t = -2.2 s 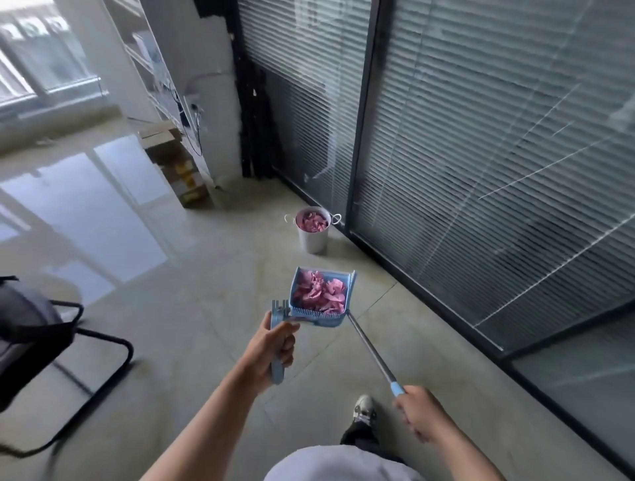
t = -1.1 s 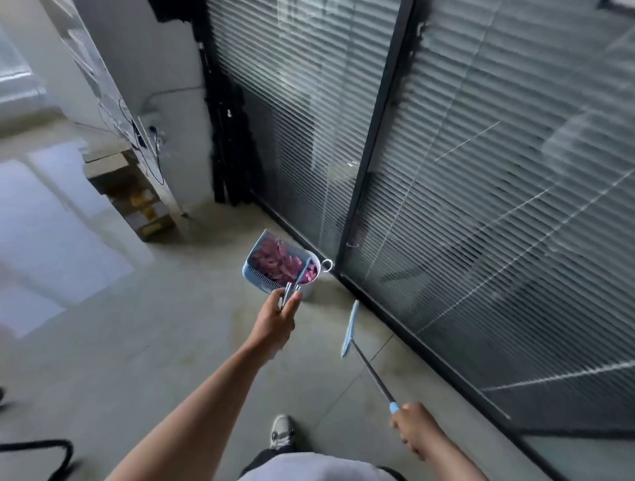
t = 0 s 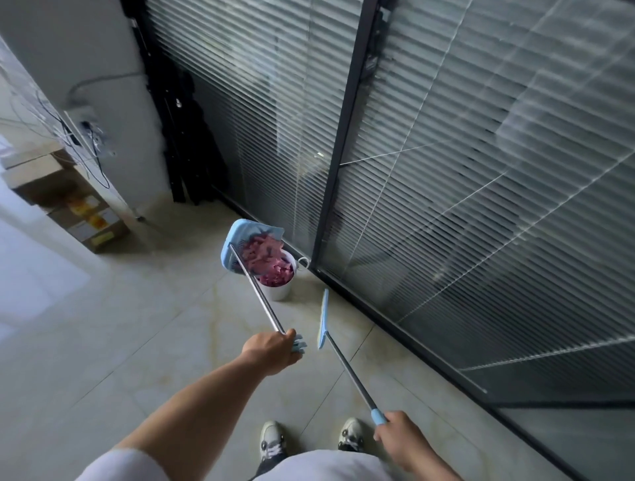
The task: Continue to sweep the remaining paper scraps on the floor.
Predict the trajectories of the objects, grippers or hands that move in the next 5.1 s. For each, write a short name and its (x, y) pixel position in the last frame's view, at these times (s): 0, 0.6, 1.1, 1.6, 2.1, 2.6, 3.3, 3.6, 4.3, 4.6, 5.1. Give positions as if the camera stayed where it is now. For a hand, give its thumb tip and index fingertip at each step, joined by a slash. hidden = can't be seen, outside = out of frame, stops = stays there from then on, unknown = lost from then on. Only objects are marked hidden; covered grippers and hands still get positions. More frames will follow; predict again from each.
blue long-handled dustpan: (243, 249) (254, 245) (265, 233) (270, 233) (268, 223) (243, 232) (244, 338) (327, 376) outside outside outside
blue broom with metal handle: (334, 345) (343, 338) (340, 344) (341, 340) (335, 341) (331, 344) (350, 377) (412, 431) outside outside outside
pile of pink paper scraps: (263, 255) (276, 266) (276, 266) (276, 266) (276, 266) (276, 266) (276, 266) (276, 266) (276, 266) hidden hidden
left hand: (303, 351)/(289, 337) (301, 363)/(293, 344) (298, 372)/(293, 355) (293, 382)/(291, 366) (284, 385)/(293, 361) (290, 374)/(298, 357) (257, 364)/(249, 355) (305, 386)/(304, 384) outside outside outside
right hand: (378, 423)/(379, 437) (384, 420)/(385, 427) (381, 425)/(384, 432) (381, 421)/(385, 430) (377, 420)/(376, 429) (373, 423)/(370, 430) (377, 458)/(376, 460) outside outside outside outside

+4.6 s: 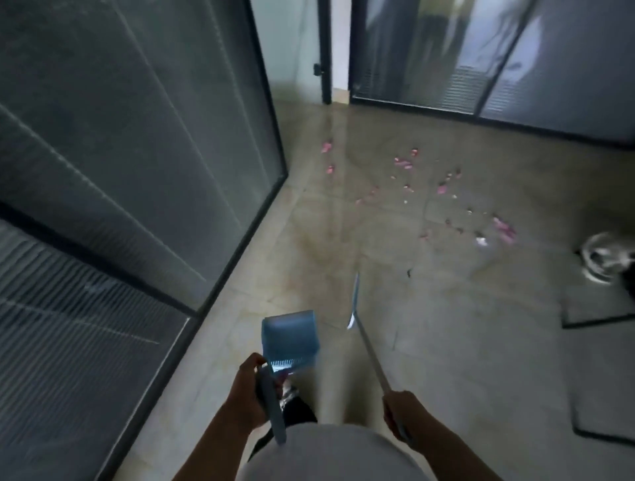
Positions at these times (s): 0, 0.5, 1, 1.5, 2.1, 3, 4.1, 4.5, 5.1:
blue long-handled dustpan: (289, 345) (289, 254) (257, 228) (318, 189) (350, 150) (432, 106) (402, 148) (379, 156) (367, 164)
blue broom with metal handle: (361, 328) (374, 266) (305, 246) (364, 209) (403, 155) (541, 139) (469, 141) (443, 141) (411, 135)
crumpled pink paper scraps: (442, 188) (442, 188) (442, 188) (442, 188) (442, 188) (442, 188) (438, 157) (435, 135) (396, 128)
left hand: (270, 367)/(281, 376) (282, 253)/(285, 266) (257, 230)/(260, 237) (301, 191)/(302, 191) (337, 157)/(335, 160) (427, 110)/(429, 111) (392, 145)/(396, 155) (382, 155)/(381, 170) (371, 176)/(372, 177)
right hand: (388, 408)/(387, 411) (387, 335)/(384, 335) (345, 283)/(345, 279) (405, 235)/(406, 230) (423, 178)/(425, 174) (534, 173)/(535, 179) unknown

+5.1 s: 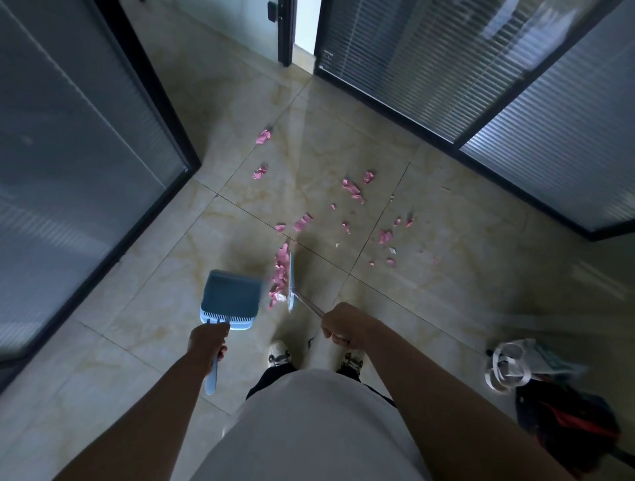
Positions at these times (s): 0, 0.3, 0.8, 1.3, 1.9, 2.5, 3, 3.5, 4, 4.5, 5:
blue long-handled dustpan: (230, 301) (223, 315) (257, 291) (303, 284) (282, 312) (239, 351) (237, 351) (241, 341) (225, 352) (227, 341) (237, 318)
blue broom with metal handle: (300, 297) (331, 275) (440, 230) (505, 233) (426, 231) (326, 263) (294, 275) (322, 217) (333, 221) (285, 249) (273, 278)
crumpled pink paper scraps: (281, 273) (280, 272) (280, 272) (280, 272) (280, 272) (280, 272) (262, 268) (256, 266) (256, 266) (248, 269) (242, 284)
left hand: (229, 329)/(227, 335) (222, 333)/(222, 337) (247, 316)/(247, 320) (277, 320)/(280, 320) (262, 361)/(268, 362) (233, 393)/(240, 396) (218, 387)/(227, 390) (213, 384)/(214, 392) (199, 408)/(197, 409) (198, 382)/(200, 386) (216, 350)/(219, 354)
right hand: (332, 334)/(327, 335) (365, 323)/(366, 322) (447, 278)/(449, 282) (502, 264)/(508, 260) (431, 260)/(425, 262) (341, 295)/(333, 297) (338, 292)/(336, 290) (367, 243)/(368, 243) (364, 242)/(362, 239) (326, 283)/(328, 283) (338, 305)/(334, 300)

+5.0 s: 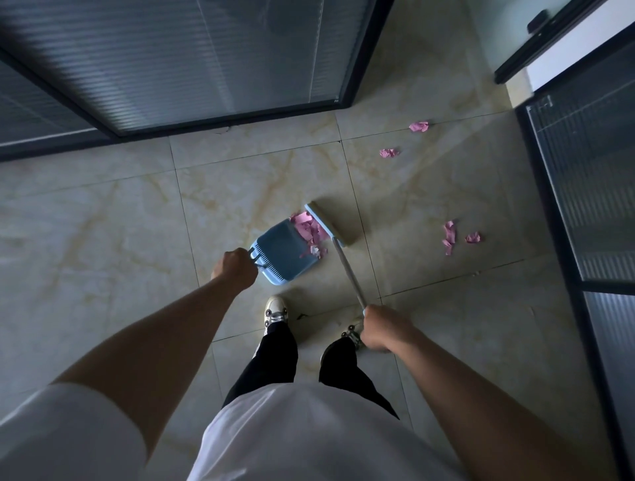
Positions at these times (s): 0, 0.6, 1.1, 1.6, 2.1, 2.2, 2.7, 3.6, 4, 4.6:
blue long-handled dustpan: (282, 253) (289, 254) (273, 267) (275, 275) (283, 276) (289, 271) (369, 226) (463, 180) (456, 174) (473, 155)
blue broom with metal handle: (339, 250) (333, 267) (373, 281) (312, 296) (343, 270) (363, 260) (506, 237) (613, 254) (571, 208) (558, 201)
crumpled pink paper scraps: (309, 230) (288, 253) (273, 265) (276, 273) (280, 272) (285, 269) (346, 229) (422, 190) (417, 187) (434, 171)
left hand: (247, 262)/(246, 266) (255, 263)/(252, 266) (224, 276)/(217, 276) (238, 276)/(236, 270) (247, 272)/(245, 274) (260, 266)/(259, 273) (340, 221)/(336, 219) (426, 180)/(423, 176) (429, 171)/(425, 170) (459, 144)/(445, 149)
right hand: (373, 325)/(370, 316) (396, 358)/(396, 351) (391, 363)/(391, 350) (330, 365)/(327, 361) (375, 350)/(375, 352) (393, 347)/(394, 347) (490, 312)/(491, 316) (586, 282)/(582, 282) (553, 249)/(548, 246) (554, 264)/(576, 267)

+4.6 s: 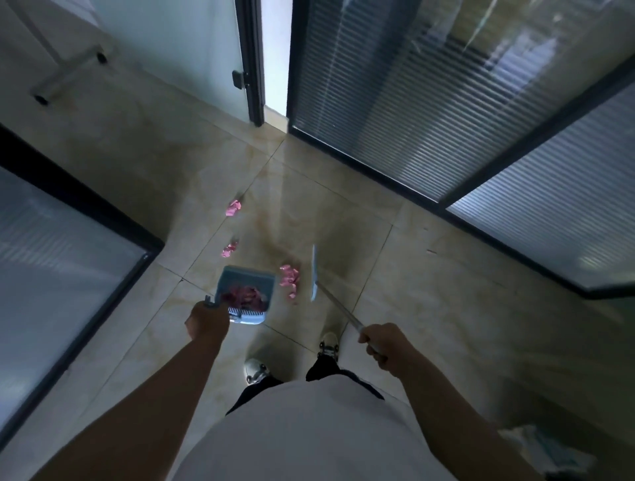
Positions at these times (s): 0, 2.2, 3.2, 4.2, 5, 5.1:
blue long-handled dustpan: (244, 297) (209, 315) (167, 381) (145, 422) (128, 413) (127, 414)
blue broom with metal handle: (324, 290) (262, 198) (243, 261) (253, 331) (145, 410) (139, 413)
crumpled pink paper scraps: (244, 298) (209, 315) (165, 383) (143, 425) (130, 409) (130, 409)
left hand: (222, 308)/(218, 315) (198, 388)/(195, 391) (148, 437)/(149, 436) (114, 475)/(117, 464) (107, 448)/(114, 434) (106, 451)/(114, 435)
right hand: (365, 341)/(373, 343) (296, 214)/(293, 209) (318, 268)/(316, 258) (279, 378)/(286, 375) (213, 456)/(217, 438) (219, 456)/(220, 437)

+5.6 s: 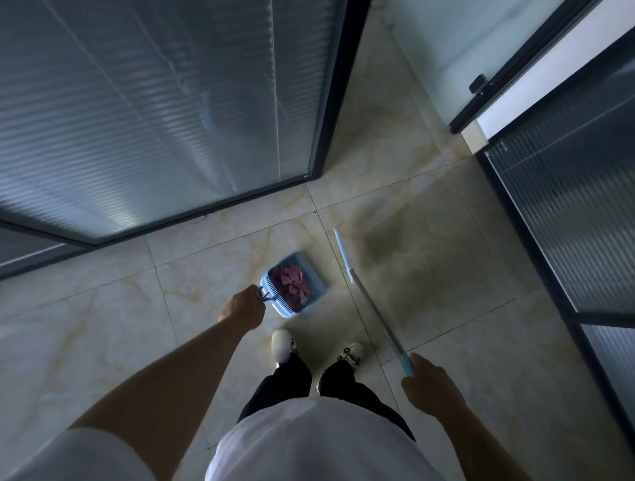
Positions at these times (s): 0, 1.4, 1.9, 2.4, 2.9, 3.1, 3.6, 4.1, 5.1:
blue long-handled dustpan: (291, 286) outside outside outside outside outside hidden hidden hidden
blue broom with metal handle: (359, 285) (69, 420) outside outside outside outside outside outside outside
crumpled pink paper scraps: (292, 285) outside outside outside outside outside hidden hidden outside
left hand: (258, 301)/(261, 295) outside outside outside outside outside unknown
right hand: (406, 377)/(409, 358) (113, 429)/(97, 438) outside outside outside outside outside outside outside

